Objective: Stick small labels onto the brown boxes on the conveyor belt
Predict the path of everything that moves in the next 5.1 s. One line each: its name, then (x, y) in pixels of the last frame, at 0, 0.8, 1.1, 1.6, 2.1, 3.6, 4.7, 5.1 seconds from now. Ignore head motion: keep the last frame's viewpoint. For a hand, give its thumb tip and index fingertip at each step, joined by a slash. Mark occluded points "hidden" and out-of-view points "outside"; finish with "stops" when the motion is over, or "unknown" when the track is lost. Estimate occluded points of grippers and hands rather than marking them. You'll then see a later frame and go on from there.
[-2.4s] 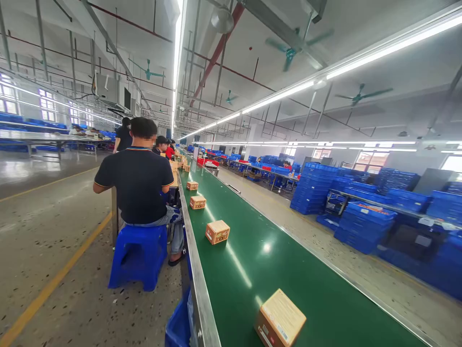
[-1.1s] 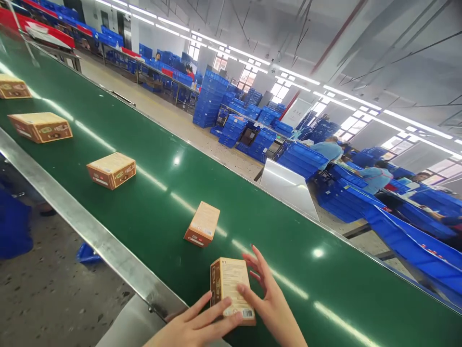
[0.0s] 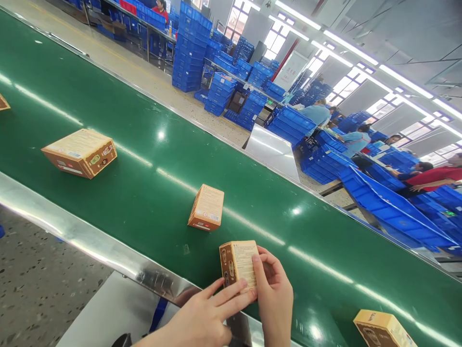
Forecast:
brown carton box: (240, 267) (359, 328) stops
brown carton box: (206, 207) (209, 234) (206, 251) (206, 251) (238, 267) (330, 317) stops
brown carton box: (81, 153) (81, 153) (81, 153) (81, 153) (81, 153) (81, 153) (216, 237) (225, 242)
white sheet of small labels: hidden (199, 325) (193, 323) (210, 335) outside (203, 336) (211, 330) (217, 336)
left hand: (234, 336)/(220, 341) (190, 296)/(174, 315) (188, 289)/(169, 317) (194, 312)/(191, 331) (224, 341)/outside (213, 294)/(194, 322) (201, 306)/(202, 320) (215, 314)/(217, 327)
right hand: (256, 254)/(255, 260) (207, 226)/(210, 210) (221, 277)/(211, 271) (246, 263)/(241, 270) (250, 249)/(242, 250) (230, 301)/(220, 294) (234, 225)/(229, 229) (242, 233)/(240, 240)

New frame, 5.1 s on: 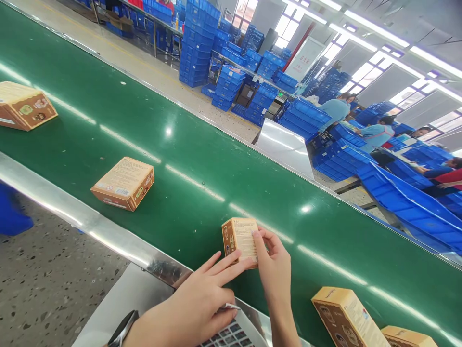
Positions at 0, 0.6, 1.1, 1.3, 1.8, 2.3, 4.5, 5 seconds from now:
brown carton box: (242, 241) (280, 276) stops
brown carton box: (123, 183) (123, 183) (123, 183) (123, 183) (175, 218) (191, 228) (302, 276) (302, 276)
white sheet of small labels: (231, 331) (224, 318) (207, 309) (201, 311) (180, 308) (177, 314) hidden hidden
left hand: (228, 309)/(230, 322) (222, 285)/(204, 310) (205, 280)/(192, 306) (192, 290)/(179, 312) (167, 282)/(170, 296) (179, 290)/(187, 303) unknown
right hand: (255, 231)/(252, 238) (250, 281)/(244, 268) (226, 287)/(216, 293) (236, 238)/(231, 230) (202, 202)/(202, 205) (209, 209)/(215, 221) unknown

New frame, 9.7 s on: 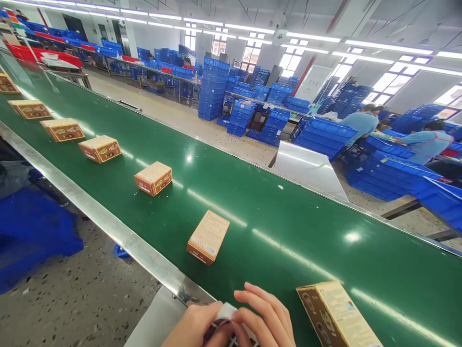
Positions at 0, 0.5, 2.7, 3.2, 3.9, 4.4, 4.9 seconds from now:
brown carton box: (208, 237) (220, 246) outside stops
brown carton box: (153, 178) (153, 178) (153, 178) (153, 178) (153, 178) (153, 178) (267, 244)
white sheet of small labels: (230, 328) hidden outside outside outside outside outside
left hand: (230, 321)/(218, 335) (208, 331)/outside (206, 318)/(204, 310) (197, 305)/(208, 290) (221, 321)/(218, 343) (223, 325)/(218, 344) outside

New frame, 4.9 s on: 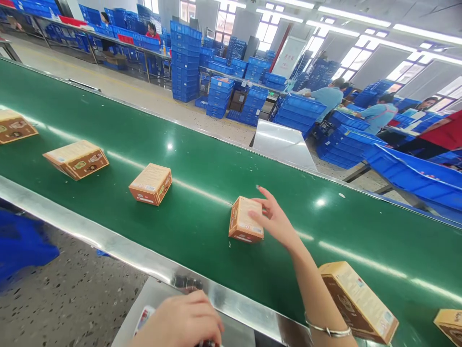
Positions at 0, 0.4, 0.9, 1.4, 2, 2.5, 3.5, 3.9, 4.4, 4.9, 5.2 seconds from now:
brown carton box: (246, 219) (242, 249) (258, 257) (272, 261) (409, 326) stops
brown carton box: (151, 183) (151, 183) (151, 183) (151, 183) (151, 183) (151, 183) (240, 258) (252, 263) (268, 270) (300, 290) (300, 290)
brown carton box: (77, 159) (77, 159) (77, 159) (77, 159) (77, 159) (77, 159) (77, 159) (77, 159) (77, 159) (200, 213) (199, 238)
white sheet of small labels: (184, 331) (204, 321) (214, 334) (226, 339) (232, 335) (216, 324) (214, 332) (219, 336) (232, 342) (206, 330) (197, 329)
left hand: (220, 340)/(212, 345) (231, 319)/(225, 326) (253, 338)/(243, 332) outside/(258, 342) (229, 310)/(232, 317) (214, 299)/(217, 312) (236, 327)/(231, 322) (252, 339)/(245, 326) (267, 342)/(257, 339) (196, 317)/(194, 321) (195, 300)/(191, 312)
right hand: (250, 210)/(257, 189) (259, 233)/(256, 223) (272, 242)/(266, 242) (284, 244)/(298, 246) (259, 305)/(248, 291) (250, 245)/(249, 237) (258, 245)/(254, 247) (269, 251)/(266, 253) (288, 250)/(301, 252) (202, 214)/(215, 190) (206, 237)/(207, 204)

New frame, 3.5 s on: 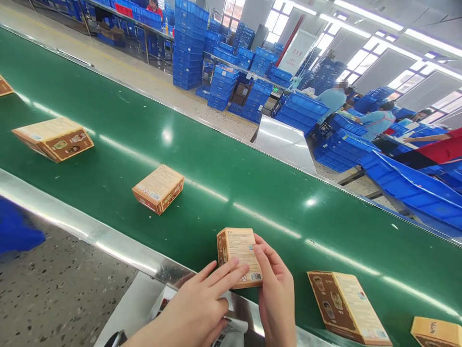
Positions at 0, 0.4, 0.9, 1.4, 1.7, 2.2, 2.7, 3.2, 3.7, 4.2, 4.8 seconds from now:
brown carton box: (239, 257) (252, 264) (268, 272) (306, 298) stops
brown carton box: (158, 188) (158, 188) (158, 188) (198, 206) (198, 232) (215, 242) (233, 251) (247, 260) (266, 271) (320, 302) (320, 302)
white sheet of small labels: (206, 326) (211, 330) (223, 336) (199, 325) (190, 325) (202, 332) (213, 330) (213, 333) outside (223, 341) (211, 324)
left hand: (228, 321)/(223, 316) (243, 333)/(237, 321) (257, 337)/(247, 333) (190, 312)/(187, 316) (189, 296)/(184, 307) (200, 296)/(201, 312) (217, 322)/(213, 331) (234, 331)/(227, 326) (248, 337)/(242, 335) (216, 310)/(210, 323) (202, 302)/(199, 313)
right hand: (256, 244)/(250, 245) (266, 250)/(262, 251) (285, 250)/(296, 252) (200, 209)/(215, 185) (203, 233)/(206, 199) (232, 297)/(215, 295) (254, 238)/(247, 244) (260, 245)/(255, 253) (285, 261)/(283, 257) (247, 311)/(239, 299) (238, 241)/(237, 232)

